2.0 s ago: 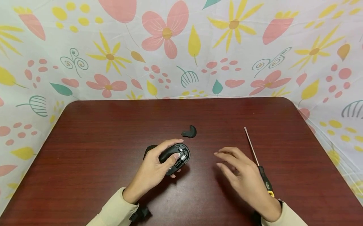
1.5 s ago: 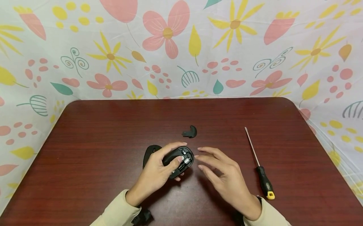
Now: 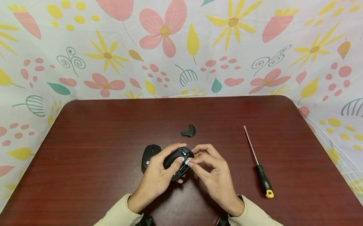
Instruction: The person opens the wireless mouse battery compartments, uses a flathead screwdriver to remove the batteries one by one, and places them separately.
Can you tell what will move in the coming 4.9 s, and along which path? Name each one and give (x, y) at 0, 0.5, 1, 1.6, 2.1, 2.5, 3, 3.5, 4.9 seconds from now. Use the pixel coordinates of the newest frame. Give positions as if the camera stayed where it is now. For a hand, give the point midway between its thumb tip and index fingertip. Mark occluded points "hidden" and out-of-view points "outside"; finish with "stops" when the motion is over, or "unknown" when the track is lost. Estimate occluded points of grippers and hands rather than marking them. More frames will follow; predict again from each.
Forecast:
black and silver battery: (183, 166) (185, 166) (186, 166) (187, 167) (186, 169) (187, 169) (193, 165) (203, 151) (206, 127)
right hand: (195, 166) (196, 165) (197, 165) (197, 166) (195, 167) (197, 167) (206, 163) (215, 150) (216, 126)

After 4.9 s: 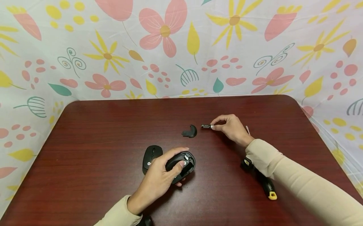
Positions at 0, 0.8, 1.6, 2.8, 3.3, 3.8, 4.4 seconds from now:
black wireless mouse: (180, 166) (182, 166) (181, 163) (200, 174) (210, 179) (214, 180) (216, 179)
left hand: (193, 156) (194, 155) (197, 159) (212, 176) (221, 179) (224, 180) (225, 180)
right hand: (217, 126) (219, 126) (220, 122) (229, 124) (232, 126) stops

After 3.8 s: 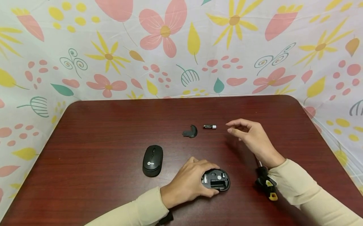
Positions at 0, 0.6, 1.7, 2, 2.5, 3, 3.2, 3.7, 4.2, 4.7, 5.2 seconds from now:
black wireless mouse: (214, 180) (216, 180) (208, 183) stops
left hand: (224, 181) (225, 180) (210, 167) (196, 161) (178, 156) (161, 157) (156, 159) (153, 159) (155, 161) (156, 160) (153, 156)
right hand: (233, 127) (233, 128) (225, 134) (213, 138) (188, 148) (170, 154) (165, 156) (160, 158) (159, 159) (159, 159) (156, 159)

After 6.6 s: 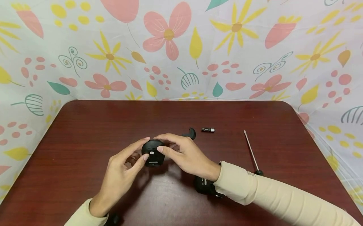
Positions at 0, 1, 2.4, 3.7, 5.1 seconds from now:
black wireless mouse: (153, 153) (159, 153) (170, 155) (159, 158) (147, 158)
black curved battery cover: (154, 146) (160, 142) (172, 139) (164, 144) (159, 141)
left hand: (154, 148) (160, 142) (173, 147) (164, 149) (153, 148)
right hand: (160, 145) (163, 143) (174, 141) (171, 144) (169, 140)

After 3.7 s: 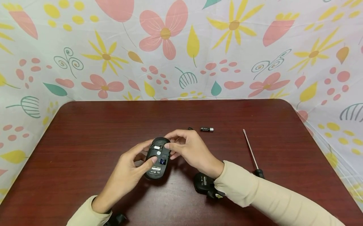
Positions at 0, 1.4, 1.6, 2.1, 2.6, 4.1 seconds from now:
black wireless mouse: (157, 159) (146, 159) (145, 159) (144, 158) (143, 157) (149, 159)
black curved battery cover: (162, 144) (157, 141) (159, 140) (163, 136) (166, 135) (166, 135)
left hand: (163, 150) (152, 149) (151, 148) (149, 147) (149, 147) (155, 149)
right hand: (170, 144) (167, 140) (169, 139) (176, 135) stops

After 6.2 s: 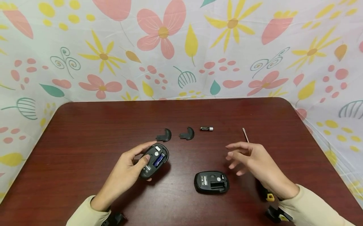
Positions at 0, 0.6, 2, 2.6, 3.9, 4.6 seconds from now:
black wireless mouse: (154, 161) (154, 161) (154, 160) (154, 160) (158, 159) (162, 157)
screwdriver with black and yellow handle: (258, 168) (258, 168) (259, 165) (266, 168) (259, 175) (245, 179)
left hand: (159, 149) (159, 149) (159, 148) (160, 148) (168, 149) (172, 147)
right hand: (232, 150) (258, 159) (263, 168) (266, 167) (255, 171) (241, 179)

